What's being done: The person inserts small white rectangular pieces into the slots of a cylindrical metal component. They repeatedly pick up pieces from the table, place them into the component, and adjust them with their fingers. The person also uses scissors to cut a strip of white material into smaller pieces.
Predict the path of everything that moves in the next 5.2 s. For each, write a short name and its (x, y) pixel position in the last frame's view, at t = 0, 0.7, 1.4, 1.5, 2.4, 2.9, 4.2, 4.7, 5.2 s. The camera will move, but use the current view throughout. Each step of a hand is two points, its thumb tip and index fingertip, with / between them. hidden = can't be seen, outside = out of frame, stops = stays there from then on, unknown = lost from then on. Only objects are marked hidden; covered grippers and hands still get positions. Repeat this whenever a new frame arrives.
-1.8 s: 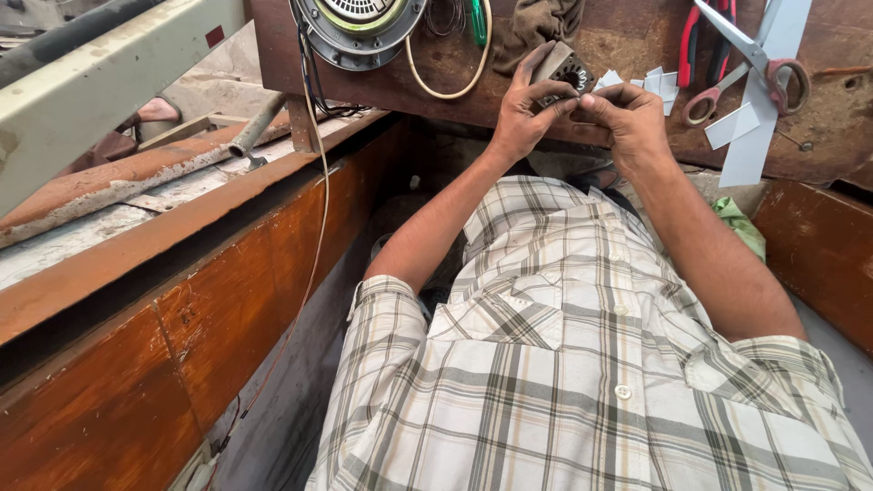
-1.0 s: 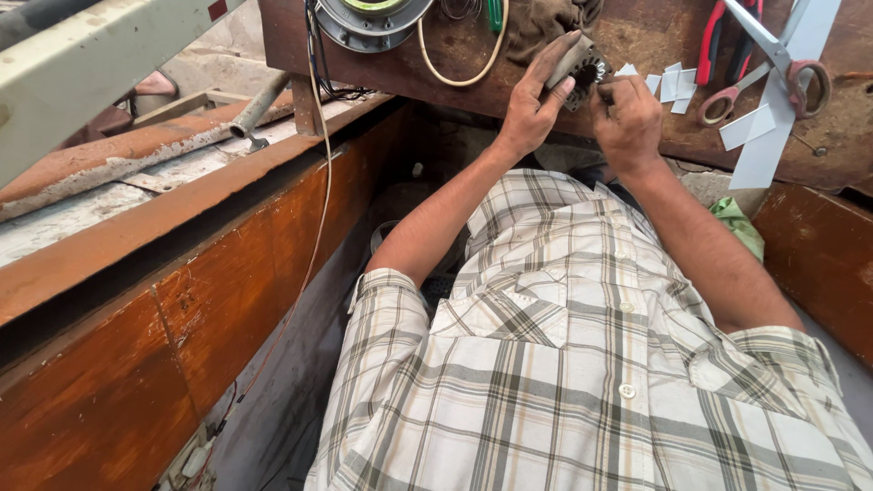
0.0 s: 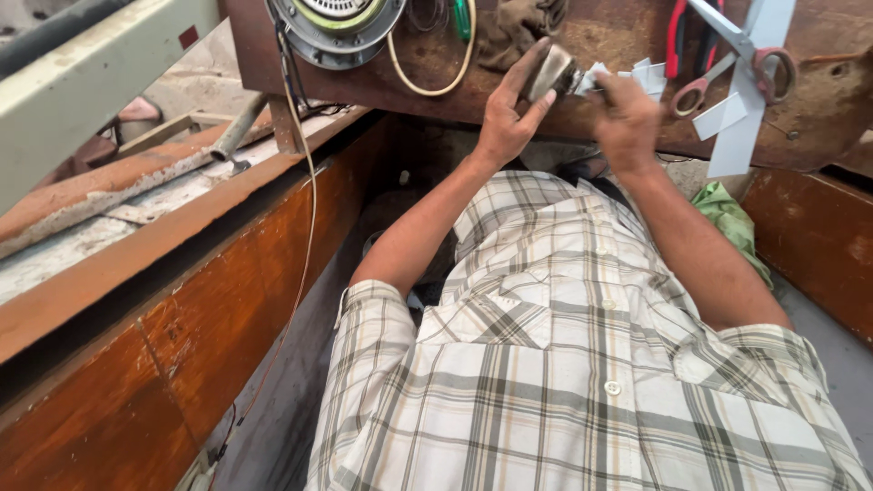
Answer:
slotted metal stator core: (554, 74) (560, 77) (550, 86) (549, 86) (549, 93) (552, 85) (580, 105) (579, 105) (561, 99)
left hand: (553, 96)/(543, 43) (571, 82)/(555, 47) (555, 90)/(546, 52) (553, 90)/(543, 52) (552, 95)/(548, 57) (551, 100)/(549, 60) (591, 126)/(540, 66) (583, 122)/(544, 67) (565, 113)/(534, 64)
right hand: (590, 97)/(598, 76) (617, 105)/(629, 88) (562, 111)/(570, 109) (556, 112)/(565, 108) (565, 118)/(567, 102) (604, 87)/(615, 68) (584, 126)/(576, 116) (618, 120)/(618, 107) (606, 116)/(611, 104)

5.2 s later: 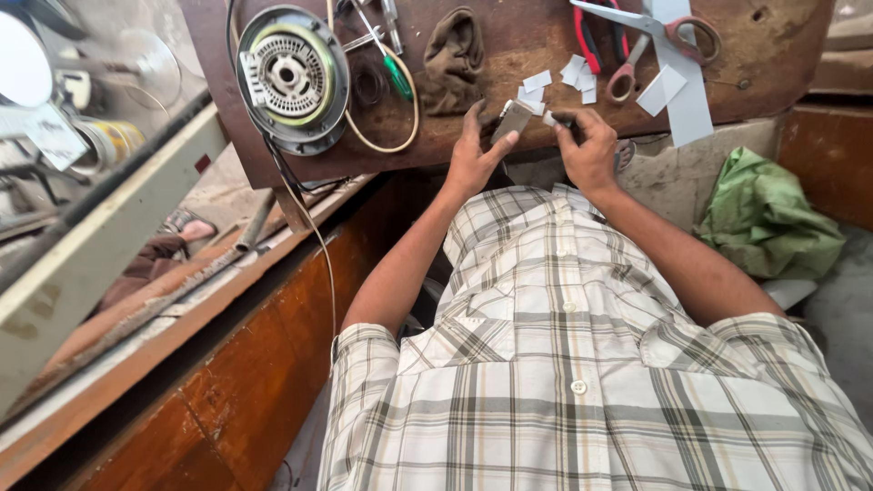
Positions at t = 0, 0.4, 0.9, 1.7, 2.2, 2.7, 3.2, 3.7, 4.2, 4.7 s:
slotted metal stator core: (511, 124) (517, 122) (527, 106) (501, 124) (503, 119) (504, 123) (503, 114) (520, 104) (526, 97) (526, 102)
left hand: (516, 136)/(481, 101) (524, 130)/(526, 120) (539, 114)/(539, 110) (493, 111)/(498, 94) (496, 113)/(496, 91) (497, 113)/(494, 90) (506, 116)/(497, 89) (532, 98)/(512, 75) (544, 92)/(542, 88) (539, 94)/(512, 67)
right hand: (560, 126)/(560, 115) (534, 153)/(542, 123) (555, 125)/(555, 115) (524, 152)/(523, 143) (519, 141)/(521, 131) (524, 142)/(523, 121) (542, 107)/(543, 88) (558, 80)/(561, 65) (560, 102)/(561, 83) (569, 102)/(580, 92)

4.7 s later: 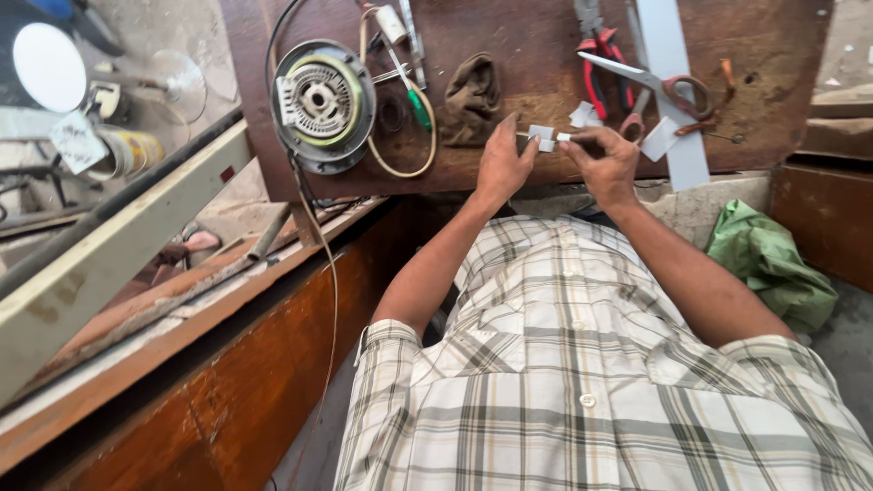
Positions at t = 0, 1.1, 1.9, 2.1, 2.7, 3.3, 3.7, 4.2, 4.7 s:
slotted metal stator core: (524, 145) (489, 163) (496, 163) (503, 163) (506, 160) (510, 159) (501, 150) stops
small white insulation piece: (563, 138) hidden hidden hidden (539, 149) (540, 171) (523, 157) (519, 156) (514, 155)
left hand: (535, 138)/(512, 113) (491, 167)/(484, 140) (499, 173)/(490, 144) (508, 178)/(482, 143) (520, 164)/(508, 135) (529, 189)/(513, 159) (498, 139)/(497, 120) stops
right hand: (562, 146)/(572, 137) (510, 191)/(511, 176) (511, 177)/(517, 153) (521, 158)/(516, 141) (550, 156)/(554, 147) (544, 179)/(546, 174) (531, 168)/(530, 162) (519, 159)/(523, 155) (522, 170)/(518, 159)

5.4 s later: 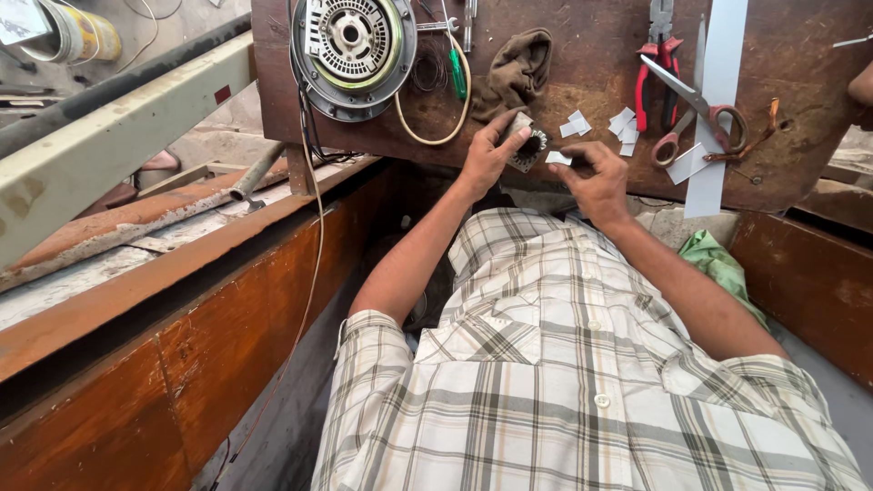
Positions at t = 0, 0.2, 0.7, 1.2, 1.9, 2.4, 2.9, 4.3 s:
left hand: (527, 130)/(527, 111) (528, 130)/(527, 110) (530, 133)/(529, 111) (530, 134)/(530, 113) (531, 132)/(528, 111) (534, 140)/(530, 112) (513, 139)/(509, 132) (519, 142)/(517, 138)
right hand: (555, 167)/(566, 152) (548, 167)/(558, 159) (552, 170)/(550, 161) (547, 171)/(548, 159) (549, 163)/(546, 148) (548, 162)/(553, 151) (547, 154)/(546, 149) (549, 161)/(545, 158)

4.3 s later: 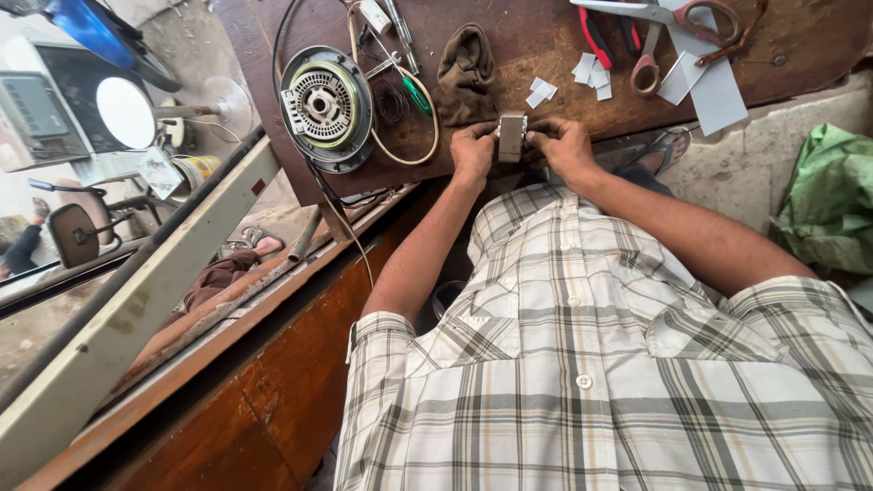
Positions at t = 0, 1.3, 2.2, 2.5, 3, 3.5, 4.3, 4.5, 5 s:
left hand: (498, 129)/(498, 126) (507, 145)/(494, 130) (533, 144)/(510, 117) (515, 125)/(499, 99) (500, 124)/(502, 102) (503, 123)/(503, 101) (507, 124)/(503, 102) (513, 124)/(503, 99) (521, 123)/(496, 104)
right hand: (529, 137)/(526, 134) (555, 104)/(559, 90) (557, 132)/(564, 120) (550, 140)/(554, 133) (530, 151)/(526, 145) (529, 156)/(524, 146) (529, 145)/(531, 134) (535, 114)/(541, 100) (534, 95)/(534, 85)

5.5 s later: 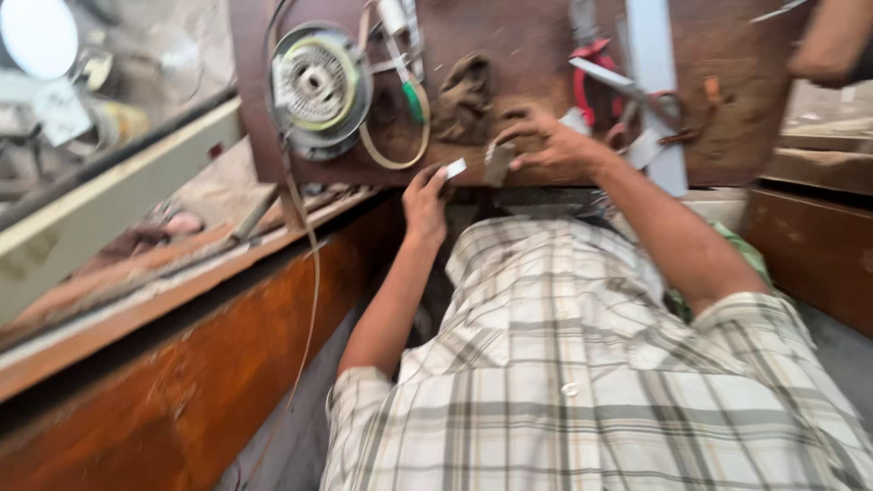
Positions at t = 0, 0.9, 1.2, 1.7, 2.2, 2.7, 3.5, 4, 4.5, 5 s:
slotted metal stator core: (498, 162) (471, 145) (469, 162) (488, 160) (499, 155) (499, 152) (500, 152) (521, 158) (537, 159) (526, 162)
small white insulation piece: (454, 168) (491, 161) (506, 158) (512, 167) hidden hidden hidden hidden hidden hidden
left hand: (441, 171)/(441, 164) (478, 173)/(479, 164) (478, 164)/(468, 152) (469, 144)/(488, 145) (472, 140)/(495, 143) (472, 141)/(496, 137) (475, 141)/(499, 141) (494, 148)/(495, 152) (514, 157)/(512, 161) (505, 154)/(505, 157)
right hand: (508, 171)/(495, 141) (496, 170)/(494, 164) (511, 163)/(516, 158) (518, 177)/(523, 171) (518, 175)/(522, 169) (521, 178)/(522, 165) (520, 170)/(518, 158) (531, 164)/(532, 161) (547, 172)/(540, 167) (531, 169)/(524, 169)

